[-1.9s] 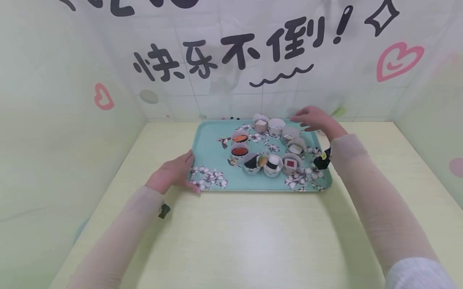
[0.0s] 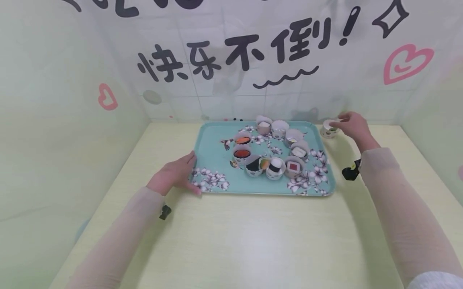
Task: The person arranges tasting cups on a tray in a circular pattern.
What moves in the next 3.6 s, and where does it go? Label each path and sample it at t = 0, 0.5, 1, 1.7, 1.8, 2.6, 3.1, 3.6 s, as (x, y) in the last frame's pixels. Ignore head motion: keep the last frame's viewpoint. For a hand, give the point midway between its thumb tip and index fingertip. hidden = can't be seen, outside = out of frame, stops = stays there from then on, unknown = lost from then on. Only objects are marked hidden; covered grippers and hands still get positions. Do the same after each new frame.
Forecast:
small white tasting cup: (330, 129) (330, 128) (328, 127) (324, 119) (322, 118) (292, 112) (268, 117) (252, 123)
right hand: (328, 120) (328, 122) (325, 128) (322, 116) (320, 115) (286, 110) (262, 115) (248, 122)

